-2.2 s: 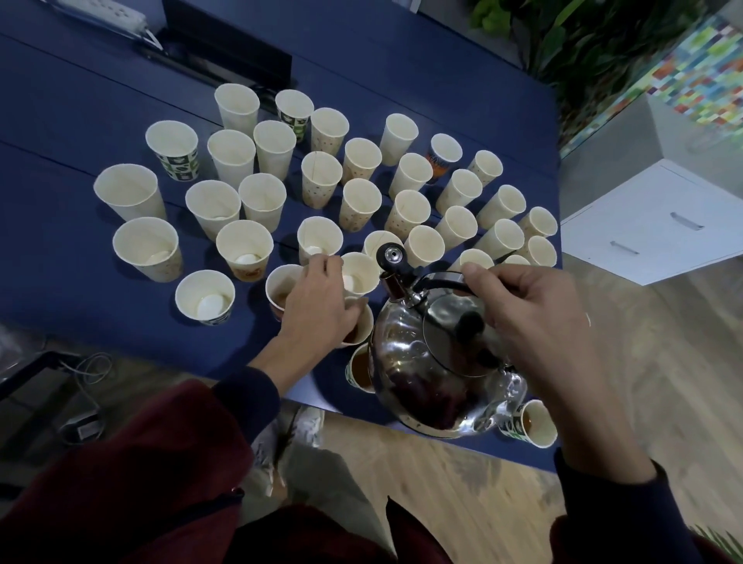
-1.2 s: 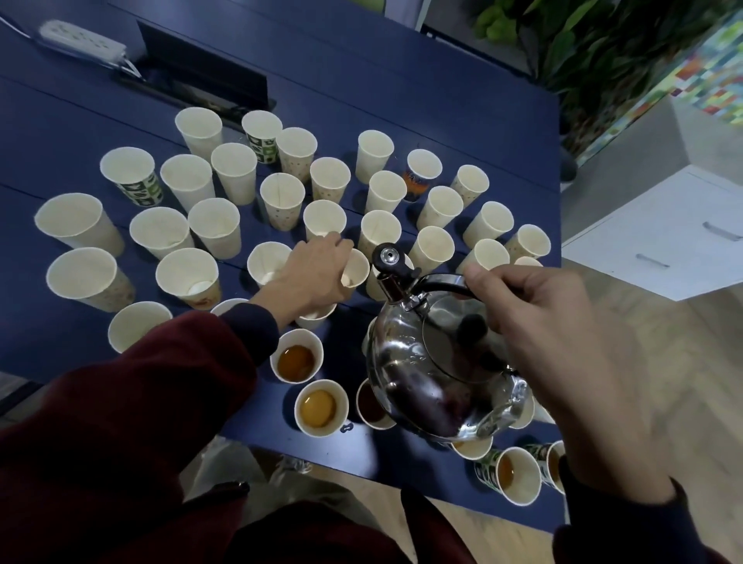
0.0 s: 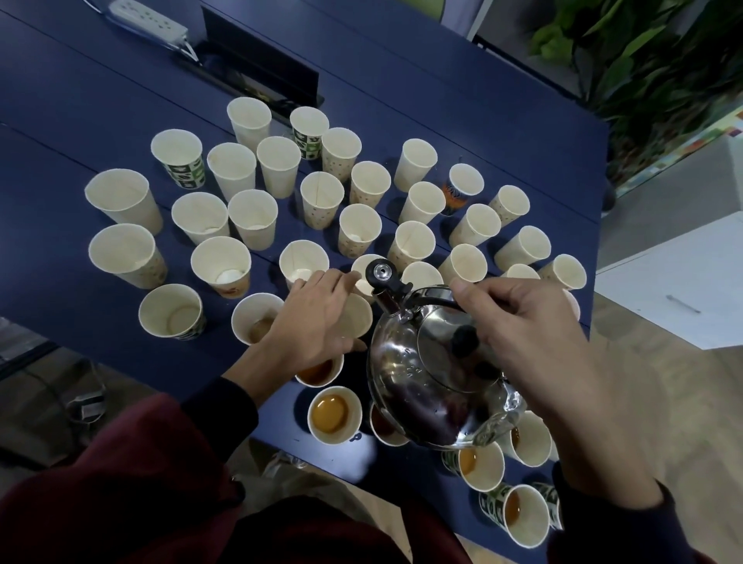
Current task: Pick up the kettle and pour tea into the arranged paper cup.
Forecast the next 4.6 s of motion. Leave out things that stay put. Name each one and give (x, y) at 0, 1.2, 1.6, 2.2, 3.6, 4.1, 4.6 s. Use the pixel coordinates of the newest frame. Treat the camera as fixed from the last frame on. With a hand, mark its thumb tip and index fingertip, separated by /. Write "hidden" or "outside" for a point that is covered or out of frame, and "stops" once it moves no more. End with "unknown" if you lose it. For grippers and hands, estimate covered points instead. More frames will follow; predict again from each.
stainless steel kettle: (441, 370) (444, 381) (440, 371) (446, 337) (430, 317) (445, 297) (514, 319)
left hand: (368, 343)/(357, 276) (359, 333)/(353, 282) (356, 333)/(355, 278) (381, 293)/(374, 253) (376, 291)/(375, 249) (385, 276)/(388, 250) (426, 304)/(417, 260)
right hand: (457, 279)/(464, 322) (442, 286)/(457, 331) (449, 281)/(456, 326) (474, 248)/(485, 301) (459, 238)/(448, 276) (520, 229)/(500, 274) (555, 243)/(541, 283)

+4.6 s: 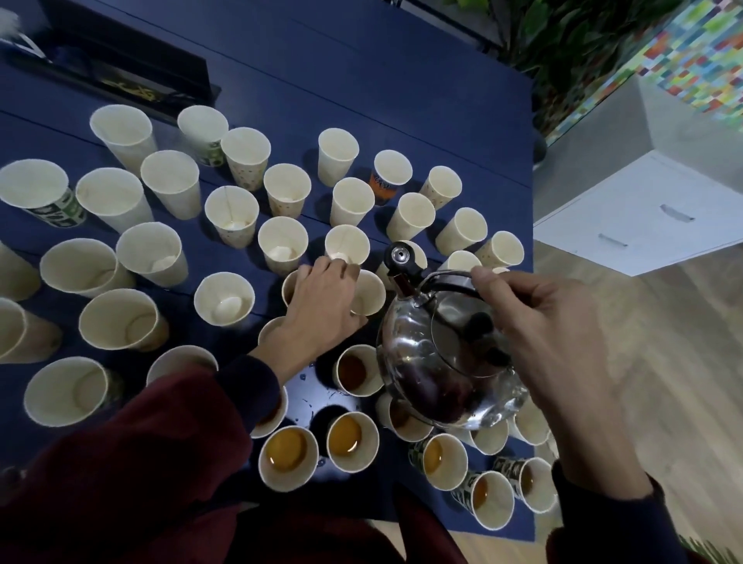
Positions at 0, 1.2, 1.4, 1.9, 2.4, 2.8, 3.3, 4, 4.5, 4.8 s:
stainless steel kettle: (448, 351) (466, 342) (468, 343) (460, 343) (536, 336) (631, 361) (653, 373) (623, 368) stops
left hand: (368, 317)/(352, 271) (380, 315)/(361, 269) (382, 312)/(362, 267) (380, 311)/(362, 269) (424, 294)/(414, 259) (476, 325)/(461, 292) (484, 328)/(473, 289) stops
right hand: (478, 265)/(471, 306) (467, 261)/(471, 301) (468, 262)/(474, 301) (472, 263)/(490, 312) (640, 259)/(609, 283) (697, 291)/(682, 312) (668, 301)/(672, 332) (621, 297)/(633, 328) (613, 297)/(622, 325) (614, 297)/(624, 324)

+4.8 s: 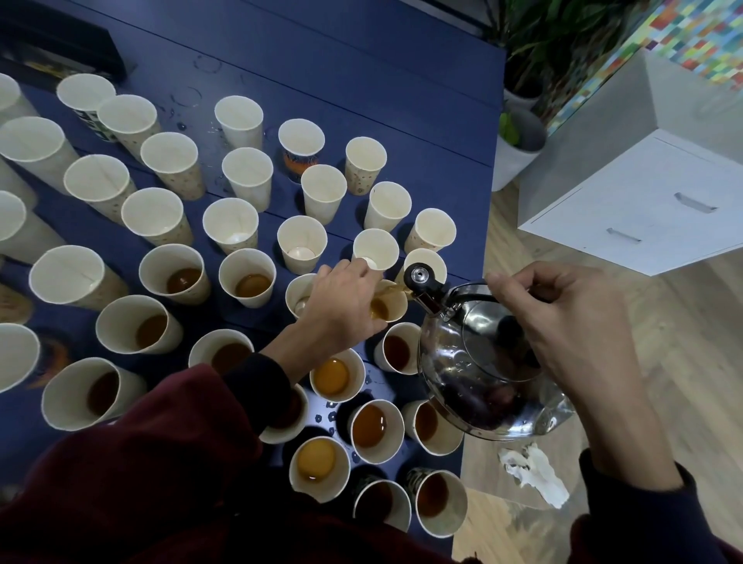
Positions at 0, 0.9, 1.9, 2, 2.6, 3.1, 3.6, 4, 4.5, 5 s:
stainless steel kettle: (492, 362) (408, 350) (382, 360) (382, 359) (421, 325) (524, 326) (532, 314) (533, 316) (529, 313) (491, 288)
left hand: (390, 313)/(382, 270) (318, 330)/(304, 273) (313, 320)/(309, 269) (312, 321)/(308, 270) (341, 290)/(330, 258) (428, 292)/(415, 253) (429, 280)/(415, 251) (426, 282)/(411, 255) (429, 275)/(414, 249) (391, 258)/(362, 236)
right hand: (489, 269)/(503, 304) (414, 250)/(424, 289) (378, 260)/(395, 305) (378, 261)/(393, 304) (473, 221)/(473, 269) (552, 234)/(555, 271) (534, 230)/(546, 266) (536, 228)/(549, 267) (547, 225)/(555, 266) (503, 193)/(516, 234)

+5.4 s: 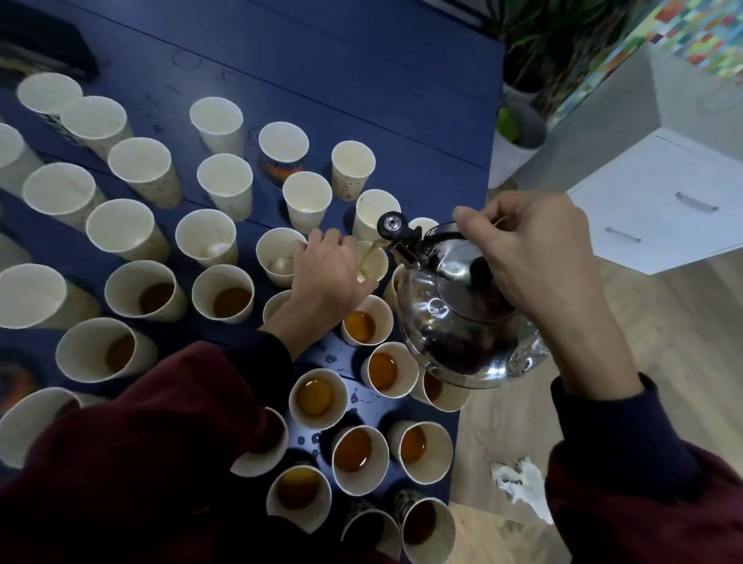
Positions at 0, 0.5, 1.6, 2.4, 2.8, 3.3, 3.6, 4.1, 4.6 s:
stainless steel kettle: (467, 310) (464, 313) (520, 277) (519, 283) (507, 275) (500, 247) (497, 239) (480, 234) (475, 232)
left hand: (376, 270)/(348, 244) (376, 272)/(347, 244) (428, 247)/(408, 222) (431, 244)/(420, 213) (410, 224)/(393, 182) (393, 226)/(374, 184) (389, 224)/(368, 184) (388, 225)/(369, 189) (389, 221)/(366, 190)
right hand: (459, 203)/(477, 244) (456, 204)/(476, 246) (532, 177)/(541, 215) (528, 190)/(535, 224) (547, 173)/(552, 224) (509, 149)/(520, 182) (500, 134)/(514, 168) (475, 129)/(492, 163) (483, 124)/(494, 161)

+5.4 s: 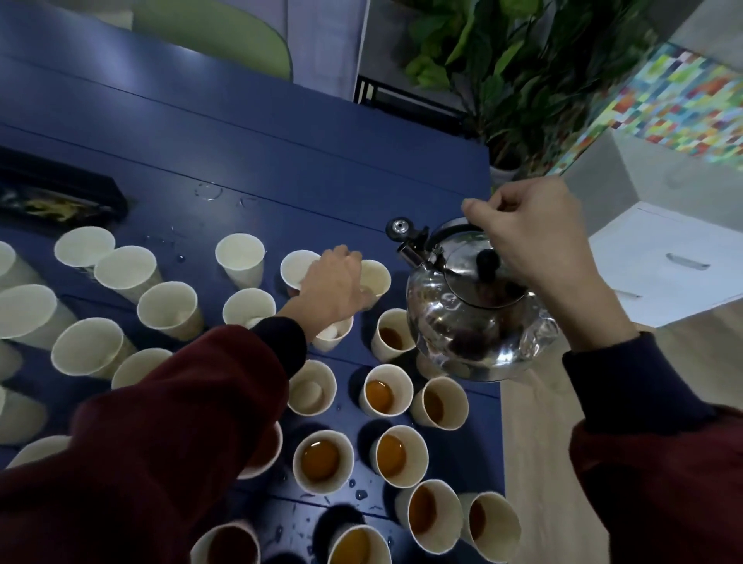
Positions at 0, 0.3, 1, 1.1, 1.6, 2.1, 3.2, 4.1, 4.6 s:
stainless steel kettle: (478, 302) (474, 302) (469, 302) (468, 302) (447, 313) (393, 402) (372, 392) (324, 371) (226, 420)
left hand: (374, 297)/(353, 271) (368, 288)/(359, 263) (370, 289)/(359, 261) (370, 290)/(358, 262) (339, 296)/(328, 277) (328, 335)/(310, 303) (328, 331)/(313, 307) (294, 263)/(285, 275) (232, 273)/(255, 280)
right hand: (469, 197)/(492, 235) (460, 195)/(478, 231) (453, 199)/(470, 232) (452, 196)/(469, 231) (478, 204)/(488, 250) (415, 281)/(412, 288) (381, 275)/(379, 281) (412, 213)/(357, 261) (170, 239)/(211, 310)

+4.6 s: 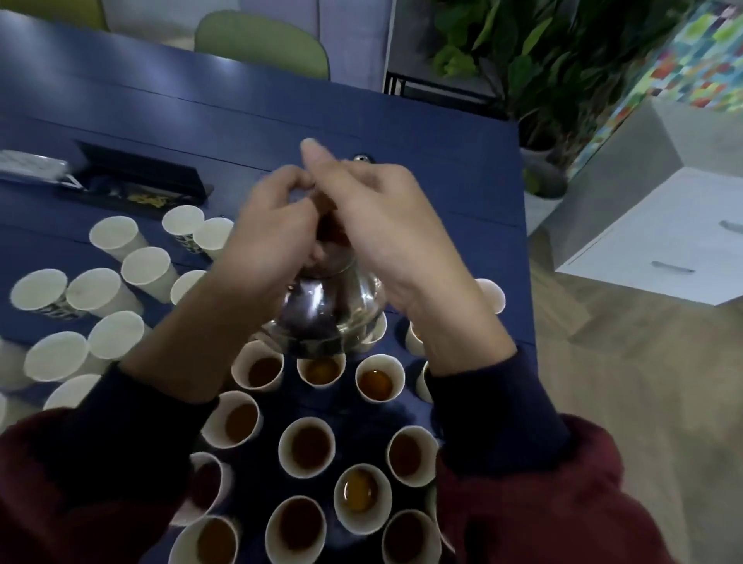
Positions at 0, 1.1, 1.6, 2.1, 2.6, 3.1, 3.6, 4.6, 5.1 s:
stainless steel kettle: (325, 291) (256, 324) (247, 326) (251, 321) (259, 318) (255, 315) (176, 301) (52, 317) (53, 304)
white paper cup: (299, 310) (299, 310) (299, 310) (299, 310) (299, 310) (299, 310) (299, 310) (258, 296) (245, 297)
left hand: (326, 191)/(338, 199) (292, 235)/(274, 263) (309, 250)/(287, 271) (328, 254)/(305, 268) (331, 249)/(312, 263) (302, 230)/(287, 255) (193, 176)/(188, 207) (127, 210)/(108, 235) (138, 214)/(126, 233)
right hand: (305, 146)/(316, 210) (349, 358)/(370, 304) (356, 345)/(371, 304) (345, 336)/(361, 290) (352, 335)/(370, 303) (353, 342)/(372, 308) (332, 315)/(361, 279) (238, 316)/(274, 272) (224, 317)/(258, 274)

